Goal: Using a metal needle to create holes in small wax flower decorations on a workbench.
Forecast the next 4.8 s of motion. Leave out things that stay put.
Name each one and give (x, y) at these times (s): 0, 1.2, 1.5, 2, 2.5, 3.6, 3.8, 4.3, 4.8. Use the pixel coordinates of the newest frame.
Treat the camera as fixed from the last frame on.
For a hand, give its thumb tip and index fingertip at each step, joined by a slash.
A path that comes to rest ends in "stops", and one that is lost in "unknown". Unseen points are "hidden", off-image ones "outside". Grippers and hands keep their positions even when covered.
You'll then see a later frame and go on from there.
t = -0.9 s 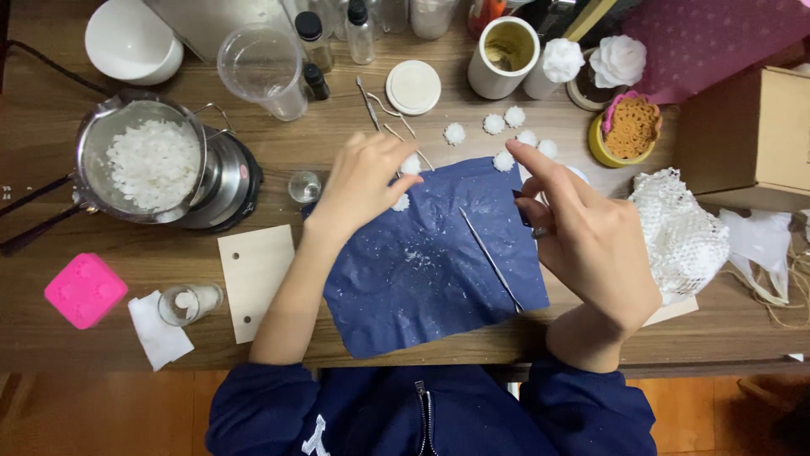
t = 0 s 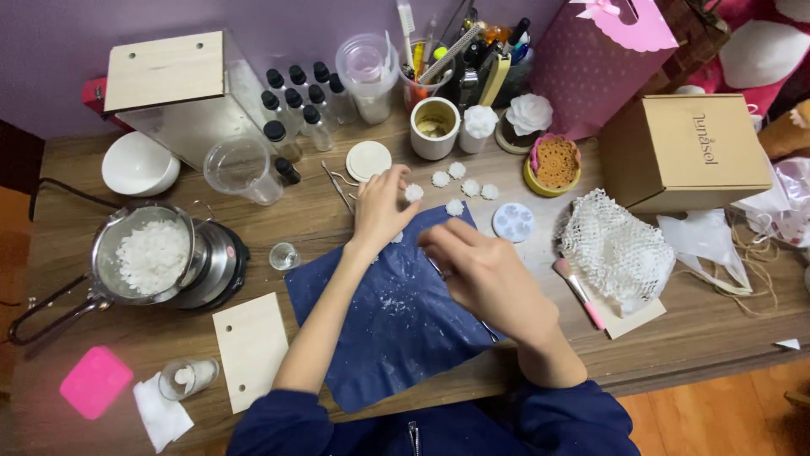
small white wax flower: (414, 193) (379, 279) (373, 284) (376, 279) (388, 300) (391, 323) (391, 320) (400, 325) (400, 333)
flat metal blade: hidden (406, 273) (409, 274) (422, 262) (424, 268) (418, 276) (424, 276) (422, 275) (412, 283)
left hand: (419, 205)/(409, 175) (368, 279)/(362, 267) (366, 278)/(352, 271) (361, 278)/(367, 271) (372, 294)/(376, 287) (376, 309)/(381, 304) (364, 304)/(376, 303) (377, 310)/(386, 306) (374, 321)/(385, 317)
right hand: (439, 255)/(426, 254) (395, 321)/(383, 300) (396, 323)/(382, 310) (414, 302)/(396, 287) (418, 292)/(402, 290) (418, 315)/(401, 309) (425, 317)/(406, 301) (412, 316)/(406, 307) (415, 324)/(401, 317)

